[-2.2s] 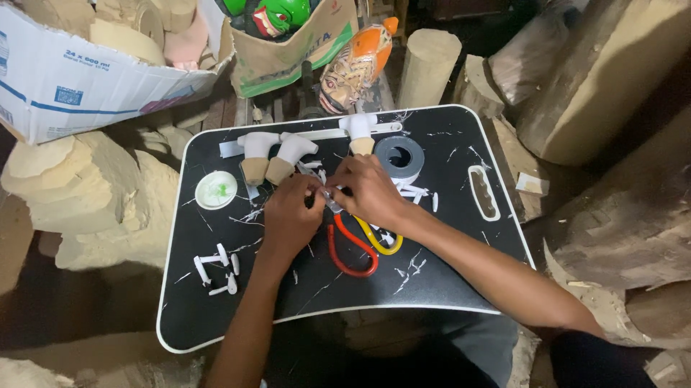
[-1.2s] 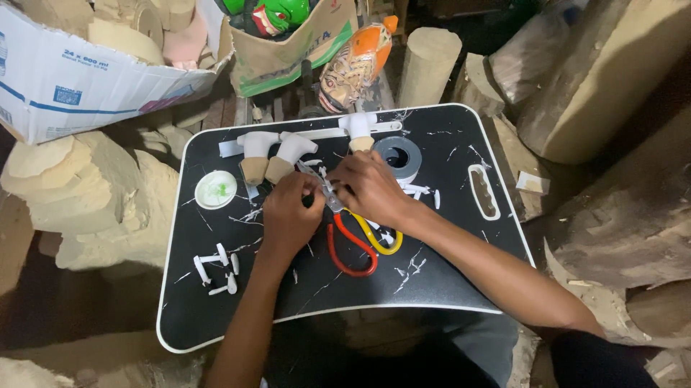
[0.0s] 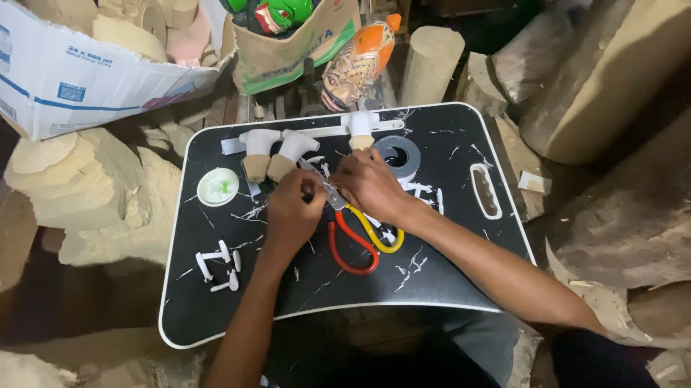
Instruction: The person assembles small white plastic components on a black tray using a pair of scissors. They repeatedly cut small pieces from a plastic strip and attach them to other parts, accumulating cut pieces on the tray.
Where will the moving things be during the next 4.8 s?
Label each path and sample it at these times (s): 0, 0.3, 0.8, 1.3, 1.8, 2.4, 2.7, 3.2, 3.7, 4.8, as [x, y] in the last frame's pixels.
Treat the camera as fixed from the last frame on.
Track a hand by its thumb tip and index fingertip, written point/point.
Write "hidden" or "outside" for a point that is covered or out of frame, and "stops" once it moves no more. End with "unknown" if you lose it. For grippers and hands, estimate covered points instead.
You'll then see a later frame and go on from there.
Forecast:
scissors with red and yellow handles: [344, 216] [344, 216] [344, 216] [347, 214] [349, 213] [351, 209] [353, 213] [375, 213] [403, 212] [385, 207]
left hand: [318, 184]/[317, 182] [317, 181]/[315, 181] [317, 180]/[316, 174] [320, 183]/[322, 171] [317, 180]/[318, 169] [324, 179]/[320, 166] [320, 179]/[321, 170] [323, 178]/[320, 172] [318, 176]/[319, 167] [331, 181]/[332, 175]
right hand: [337, 187]/[337, 184] [345, 176]/[343, 179] [351, 200]/[352, 191] [357, 252]/[362, 212] [358, 244]/[362, 214] [362, 230]/[358, 196] [369, 240]/[362, 205] [383, 257]/[378, 203] [420, 262]/[403, 192] [392, 257]/[383, 187]

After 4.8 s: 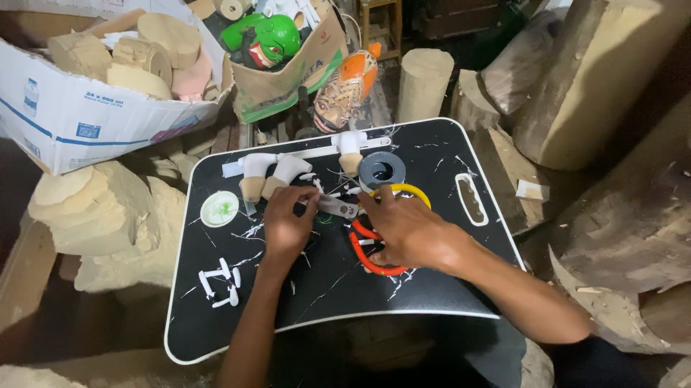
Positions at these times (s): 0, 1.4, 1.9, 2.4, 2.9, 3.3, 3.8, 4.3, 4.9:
scissors with red and yellow handles: [365, 216] [356, 232] [355, 239] stops
small white jointed puppet arm with string: [325, 194] [323, 196] [321, 197] [321, 194] [318, 199] [314, 197] [305, 207] [300, 179] [292, 183]
left hand: [318, 195]/[318, 190] [308, 187]/[308, 184] [304, 191]/[304, 187] [303, 189]/[304, 188] [305, 192]/[307, 188] [304, 196]/[308, 182] [320, 198]/[318, 196] [291, 185]/[296, 181] [289, 179]/[289, 178]
right hand: [374, 262]/[363, 198] [366, 270]/[360, 217] [334, 202]/[342, 197] [336, 191]/[342, 191] [329, 183]/[323, 171] [320, 192]/[316, 190] [313, 197]/[307, 196] [316, 197]/[309, 198] [314, 187]/[308, 185]

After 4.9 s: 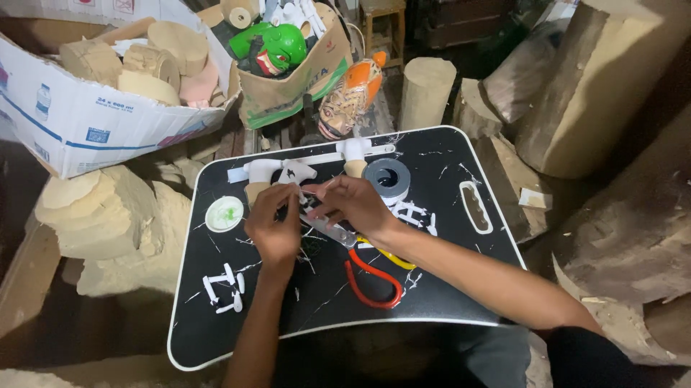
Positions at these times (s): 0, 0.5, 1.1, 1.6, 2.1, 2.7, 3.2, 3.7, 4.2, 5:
small white jointed puppet arm with string: [298, 191] [293, 185] [305, 190] [322, 238] [316, 236] [316, 226] [316, 214] [324, 216] [325, 217] [320, 214]
left hand: [295, 187]/[295, 186] [298, 188]/[298, 190] [297, 197]/[294, 197] [310, 240]/[313, 238] [304, 229]/[307, 225] [319, 214]/[318, 208] [313, 200]/[314, 198] [323, 202]/[321, 198] [326, 205]/[325, 202] [317, 195]/[317, 196]
right hand: [320, 195]/[314, 193] [319, 195]/[315, 195] [313, 206]/[309, 208] [318, 233]/[308, 230] [319, 227]/[313, 229] [319, 207]/[318, 206] [323, 206]/[317, 197] [323, 205]/[326, 202] [324, 200]/[326, 202] [326, 199]/[320, 197]

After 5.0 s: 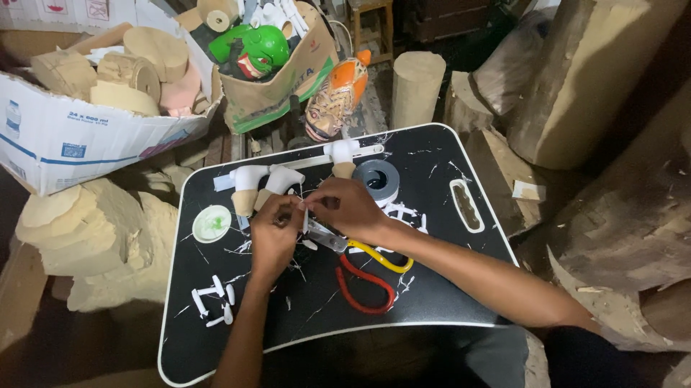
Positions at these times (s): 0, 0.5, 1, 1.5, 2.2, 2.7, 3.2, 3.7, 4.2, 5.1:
small white jointed puppet arm with string: [306, 220] [307, 220] [307, 219] [303, 214] [291, 197] [286, 195] [291, 197] [288, 203] [289, 204] [281, 204]
left hand: [303, 200]/[303, 201] [305, 205]/[307, 203] [301, 203]/[303, 200] [296, 205]/[296, 201] [294, 199]/[289, 197] [290, 199]/[284, 198] [296, 201]/[288, 199] [290, 204]/[274, 188] [288, 203]/[276, 200] [283, 201]/[269, 199]
right hand: [311, 204]/[305, 203] [311, 203]/[304, 200] [310, 206]/[308, 204] [308, 210]/[306, 209] [304, 211]/[303, 210] [304, 220]/[308, 222] [305, 211]/[303, 208] [306, 210]/[301, 211] [306, 206]/[301, 210] [313, 193]/[310, 195]

